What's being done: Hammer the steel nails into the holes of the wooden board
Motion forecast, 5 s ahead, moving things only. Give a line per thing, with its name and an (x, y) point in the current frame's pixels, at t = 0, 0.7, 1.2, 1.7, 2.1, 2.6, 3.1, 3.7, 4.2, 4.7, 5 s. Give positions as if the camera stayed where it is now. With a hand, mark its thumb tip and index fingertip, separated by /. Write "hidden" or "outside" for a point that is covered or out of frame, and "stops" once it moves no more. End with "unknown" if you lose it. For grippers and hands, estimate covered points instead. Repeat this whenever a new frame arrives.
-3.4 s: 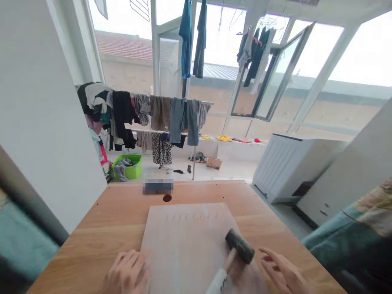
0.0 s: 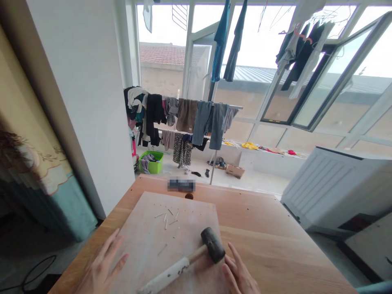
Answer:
black rubber mallet: (197, 255) (197, 255) (197, 255) (237, 246) (232, 247) (232, 249) (232, 249) (237, 250) stops
pale wooden board: (171, 247) (181, 253) (184, 250) stops
steel nail: hidden hidden hidden hidden hidden hidden hidden (202, 226) (219, 220) stops
left hand: (124, 254)/(125, 238) (131, 278)/(134, 256) unknown
right hand: (226, 268)/(223, 246) (240, 279)/(248, 253) unknown

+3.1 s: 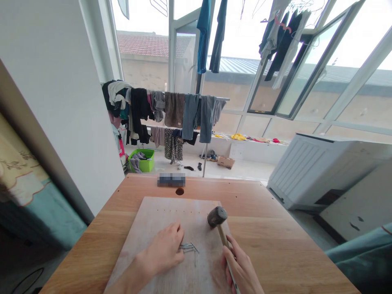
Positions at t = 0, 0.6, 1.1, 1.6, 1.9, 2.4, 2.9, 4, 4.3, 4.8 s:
black rubber mallet: (222, 235) (227, 235) (228, 235) (227, 234) (227, 235) (224, 233) (221, 219) (219, 222) (217, 223) (220, 222)
steel nail: hidden (192, 218) (208, 210) (207, 210) (208, 212) (210, 212) (207, 208) (208, 211) stops
left hand: (177, 250)/(181, 248) (189, 222)/(194, 225) (207, 211)/(212, 212) (205, 212)/(211, 212) (205, 214)/(211, 214) (209, 213)/(213, 213) (207, 214)/(213, 205) (206, 214)/(213, 205) (205, 214)/(212, 209) (195, 247)/(199, 239)
right hand: (221, 245)/(222, 234) (225, 245)/(224, 235) (225, 243)/(223, 235) (223, 244)/(224, 236) (223, 243)/(224, 235) (221, 241)/(221, 240) (222, 225)/(218, 231) (219, 232)/(214, 226) (217, 233)/(213, 226) (220, 231)/(217, 229)

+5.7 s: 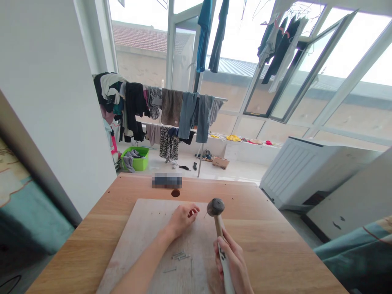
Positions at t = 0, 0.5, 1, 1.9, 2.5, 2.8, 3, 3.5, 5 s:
black rubber mallet: (219, 227) (211, 225) (208, 229) (213, 228) (212, 228) (209, 227) (203, 226) (198, 226) (203, 228)
left hand: (196, 214)/(200, 214) (195, 216)/(200, 209) (194, 217)/(201, 208) (200, 269)/(203, 268) (187, 215)/(189, 216) (187, 215)/(191, 214) (186, 215)/(191, 213) (185, 217)/(191, 214) (175, 234)/(184, 233)
right hand: (220, 237)/(216, 228) (212, 236)/(206, 228) (209, 238)/(204, 230) (214, 239)/(208, 230) (212, 238)/(207, 232) (210, 238)/(204, 229) (204, 234)/(198, 228) (198, 235)/(193, 232) (203, 237)/(198, 231)

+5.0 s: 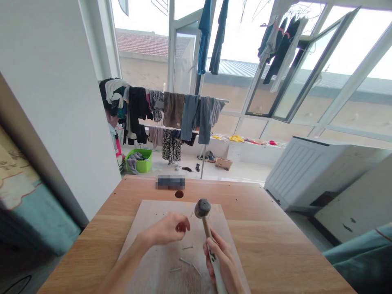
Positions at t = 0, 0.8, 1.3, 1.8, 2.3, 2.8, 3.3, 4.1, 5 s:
black rubber mallet: (207, 229) (207, 230) (206, 229) (193, 226) (203, 224) (203, 225) (202, 225) (190, 224) (207, 220)
steel nail: (186, 229) (181, 209) (184, 213) (182, 212) (184, 215) stops
steel nail: (187, 247) (187, 247) (187, 247) (187, 247) (190, 248) (190, 249) (177, 208) (177, 211) (176, 215)
left hand: (180, 234)/(189, 234) (179, 211)/(184, 212) (183, 214)/(185, 215) (182, 215)/(187, 212) (188, 245)/(189, 240) (186, 253)/(190, 251) (176, 212)/(180, 211) (175, 215)/(180, 212) (186, 271)/(191, 269)
right hand: (207, 238)/(202, 232) (207, 239)/(202, 236) (207, 238)/(201, 230) (193, 234)/(188, 225) (203, 233)/(198, 226) (203, 233)/(199, 230) (203, 233)/(198, 231) (191, 232)/(185, 225) (207, 226)/(204, 233)

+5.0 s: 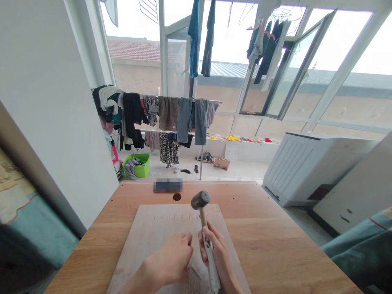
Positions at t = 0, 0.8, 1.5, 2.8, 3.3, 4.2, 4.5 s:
black rubber mallet: (204, 220) (198, 223) (178, 224) (189, 221) (185, 223) (167, 226) (167, 227)
steel nail: (189, 263) (167, 212) (167, 214) (166, 218) stops
left hand: (186, 273)/(190, 270) (168, 214)/(169, 214) (166, 218)/(169, 213) (161, 214)/(164, 212) (160, 217)/(162, 217) (159, 218)/(161, 215) (158, 218)/(162, 212)
right hand: (204, 226)/(201, 234) (198, 234)/(193, 226) (176, 232)/(172, 225) (188, 227)/(185, 229) (184, 230)/(182, 232) (165, 233)/(162, 228) (166, 234)/(162, 229)

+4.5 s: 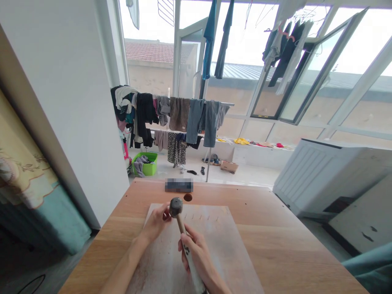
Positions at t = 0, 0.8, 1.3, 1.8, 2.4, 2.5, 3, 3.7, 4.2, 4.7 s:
black rubber mallet: (181, 226) (227, 227) (218, 230) (212, 229) (185, 226) (183, 227) (180, 234) (236, 255) (338, 263) (338, 263)
pale wooden board: (189, 251) (189, 251) (189, 251) (189, 251) (189, 251) (189, 251) (189, 251) (189, 251) (239, 257) (283, 262)
steel nail: hidden (210, 273) (164, 214) (168, 212) (166, 213) (166, 214) (162, 216) (165, 215) stops
left hand: (171, 217)/(174, 211) (205, 266)/(211, 273) (155, 220)/(165, 225) (163, 216)/(170, 217) (166, 215)/(169, 209) (165, 216)/(168, 212) (162, 217)/(164, 216) (151, 236)/(153, 225) unknown
right hand: (181, 233)/(176, 228) (225, 233)/(223, 242) (216, 237)/(209, 230) (210, 238)/(202, 231) (177, 230)/(170, 226) (176, 233)/(169, 225) (169, 237)/(164, 230) (214, 271)/(218, 279) unknown

